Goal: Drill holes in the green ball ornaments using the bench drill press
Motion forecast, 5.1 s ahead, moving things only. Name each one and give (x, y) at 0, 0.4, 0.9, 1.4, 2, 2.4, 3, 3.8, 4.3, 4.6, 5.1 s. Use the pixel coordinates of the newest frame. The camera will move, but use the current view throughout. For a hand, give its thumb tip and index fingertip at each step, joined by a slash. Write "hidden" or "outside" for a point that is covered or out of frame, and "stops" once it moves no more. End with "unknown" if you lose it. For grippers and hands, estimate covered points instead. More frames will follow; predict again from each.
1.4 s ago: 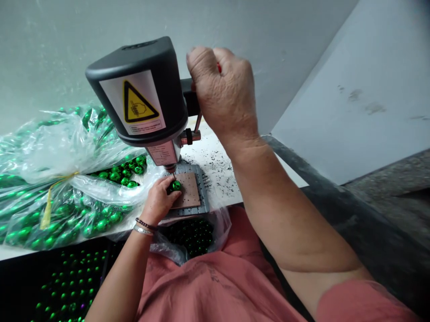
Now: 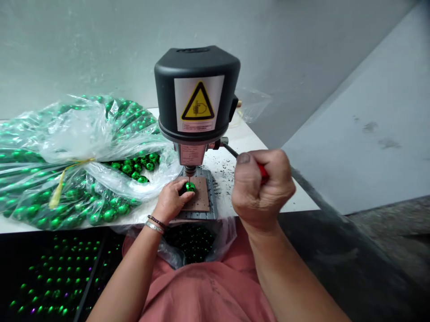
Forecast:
drill press feed lever with red handle: (249, 164) (245, 169) (236, 169) (255, 138) (254, 142) (254, 138) (254, 141) (257, 142) (258, 141) (259, 141) (255, 97)
green ball ornament: (190, 188) (190, 188) (189, 187) (187, 192) (185, 236) hidden hidden hidden hidden hidden hidden
green ball ornament: hidden hidden hidden hidden hidden hidden (152, 171) (185, 200) (185, 199) (181, 200) (183, 189)
left hand: (192, 192)/(192, 187) (193, 192)/(193, 187) (193, 192)/(192, 189) (190, 199)/(188, 187) (182, 222)/(180, 202) (147, 178)/(142, 174) (148, 171)/(145, 167) (170, 202)/(171, 186) (188, 204)/(185, 191) (187, 203)/(177, 189) (186, 193)/(181, 186)
right hand: (242, 157)/(242, 168) (240, 169)/(237, 171) (233, 180)/(232, 178) (260, 106)/(249, 129) (254, 119)/(249, 136) (255, 118)/(247, 136) (256, 118)/(250, 135) (255, 125)/(249, 138) (255, 124)/(254, 139) (259, 117)/(255, 137) (255, 57)/(260, 89)

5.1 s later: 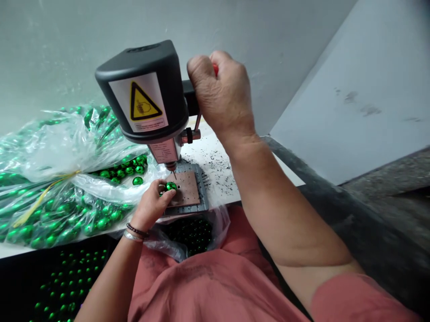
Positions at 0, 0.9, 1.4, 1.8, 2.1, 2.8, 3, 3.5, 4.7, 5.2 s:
drill press feed lever with red handle: (207, 89) (208, 90) (208, 90) (206, 91) (210, 109) (206, 152) (210, 154) (209, 160) (210, 138) (209, 130)
green ball ornament: (171, 187) (172, 182) (176, 182) (178, 184) (178, 184) (178, 186) (178, 185) (177, 186) (182, 253) hidden
green ball ornament: hidden hidden hidden hidden hidden hidden hidden hidden (144, 213) (154, 202)
left hand: (174, 190)/(170, 185) (177, 185)/(175, 180) (180, 185)/(176, 177) (181, 188)/(179, 180) (182, 189)/(178, 182) (182, 189)/(179, 184) (182, 189)/(178, 185) (182, 189)/(178, 184) (171, 205)/(170, 197) (165, 192)/(169, 187)
right hand: (196, 53)/(210, 82) (196, 53)/(213, 80) (196, 53)/(211, 80) (193, 52)/(210, 78) (197, 85)/(208, 106) (194, 136)/(199, 162) (205, 146)/(193, 140) (208, 158)/(198, 149) (204, 117)/(190, 125) (202, 104)/(190, 122)

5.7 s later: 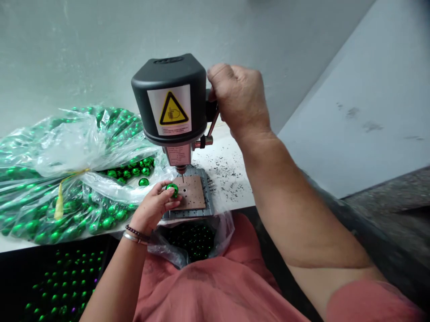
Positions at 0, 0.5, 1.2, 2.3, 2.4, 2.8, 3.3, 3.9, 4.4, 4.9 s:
drill press feed lever with red handle: (221, 99) (222, 100) (223, 104) (225, 165) (224, 165) (227, 145) (224, 115) (225, 115) (225, 117) (223, 103)
green ball ornament: (172, 191) (183, 184) (186, 185) (180, 189) (180, 190) (178, 189) (175, 263) hidden hidden hidden
green ball ornament: hidden hidden hidden hidden hidden hidden hidden (141, 166) (171, 190) (174, 191)
left hand: (175, 189)/(173, 183) (183, 188)/(181, 180) (188, 192)/(185, 180) (188, 193)/(188, 184) (189, 193)/(188, 183) (188, 193)/(187, 183) (151, 176)/(150, 169) (145, 167)/(142, 163) (170, 191)/(171, 185) (176, 195)/(171, 182)
right hand: (217, 65)/(211, 94) (218, 62)/(213, 93) (219, 67)/(218, 98) (221, 168)/(217, 168) (221, 170)/(217, 169) (226, 131)/(220, 142) (219, 81)/(215, 106) (223, 79)/(218, 110) (225, 79)/(221, 111) (216, 64)/(225, 96)

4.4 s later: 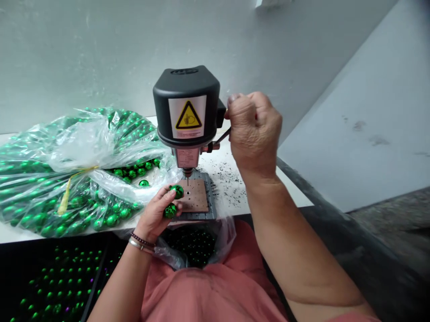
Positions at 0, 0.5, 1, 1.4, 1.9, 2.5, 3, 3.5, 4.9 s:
drill press feed lever with red handle: (236, 125) (234, 112) (235, 106) (236, 106) (243, 139) (235, 167) (227, 175) (240, 134) (244, 135)
green ball ornament: (177, 191) (178, 193) (184, 191) (188, 190) (189, 190) (189, 190) (189, 191) (192, 213) hidden
green ball ornament: (170, 211) hidden hidden hidden hidden hidden hidden hidden (186, 190)
left hand: (176, 192)/(176, 187) (181, 197)/(176, 184) (183, 195)/(182, 181) (189, 195)/(188, 182) (191, 195)/(190, 183) (191, 196)/(193, 184) (190, 196)/(191, 186) (195, 218)/(193, 205) (186, 193)/(187, 185)
right hand: (238, 92)/(231, 119) (230, 77)/(236, 105) (230, 75)/(235, 101) (228, 75)/(235, 100) (237, 116)/(242, 138) (228, 167)/(230, 172) (223, 180)/(225, 177) (237, 108)/(237, 128) (241, 112)/(242, 133)

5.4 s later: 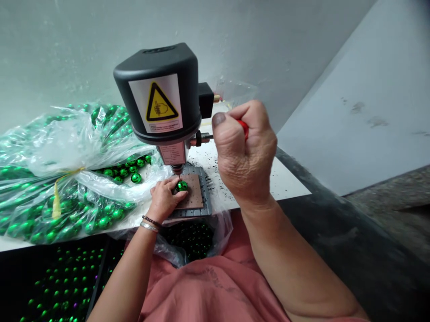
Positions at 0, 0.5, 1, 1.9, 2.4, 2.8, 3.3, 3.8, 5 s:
drill press feed lever with red handle: (228, 132) (222, 152) (221, 164) (222, 113) (222, 114) (222, 117) (226, 124) (225, 99) (222, 158)
green ball ornament: (182, 186) (182, 187) (183, 187) (186, 217) hidden hidden hidden hidden hidden
green ball ornament: hidden hidden hidden hidden hidden (141, 171) (170, 195) (180, 187) (182, 188)
green ball ornament: hidden hidden hidden hidden hidden (140, 189) (165, 215) hidden hidden
left hand: (186, 191)/(182, 179) (186, 192)/(182, 180) (185, 192)/(182, 180) (182, 213)/(181, 193) (142, 171)/(135, 167) (146, 173)/(145, 166) (174, 199)/(172, 189) (182, 192)/(180, 184) (185, 192)/(183, 183)
right hand: (220, 113)/(225, 133) (215, 147)/(220, 159) (215, 166)/(216, 167) (215, 77)/(216, 109) (219, 80)/(215, 108) (219, 83)/(217, 110) (222, 92)/(224, 120) (211, 61)/(231, 95) (217, 160)/(218, 167)

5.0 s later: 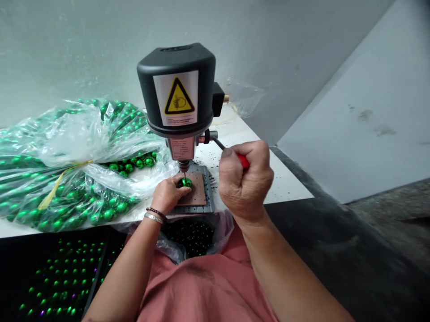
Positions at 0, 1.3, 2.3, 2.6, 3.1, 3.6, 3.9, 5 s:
drill press feed lever with red handle: (232, 154) (236, 122) (240, 113) (234, 93) (233, 94) (237, 138) (235, 146) (231, 149)
green ball ornament: (186, 184) (188, 233) hidden hidden hidden hidden hidden hidden
green ball ornament: hidden hidden (176, 184) (179, 183) (187, 183) stops
left hand: (189, 189)/(187, 180) (191, 210)/(185, 199) (182, 189)/(180, 181) (183, 185)/(183, 181) (188, 188)/(186, 177) stops
right hand: (227, 156)/(228, 163) (235, 91)/(239, 119) (237, 84)/(244, 110) (234, 54)/(239, 82) (233, 50)/(236, 81) (231, 128)/(238, 142) (229, 125)/(236, 153) (231, 137)/(218, 129)

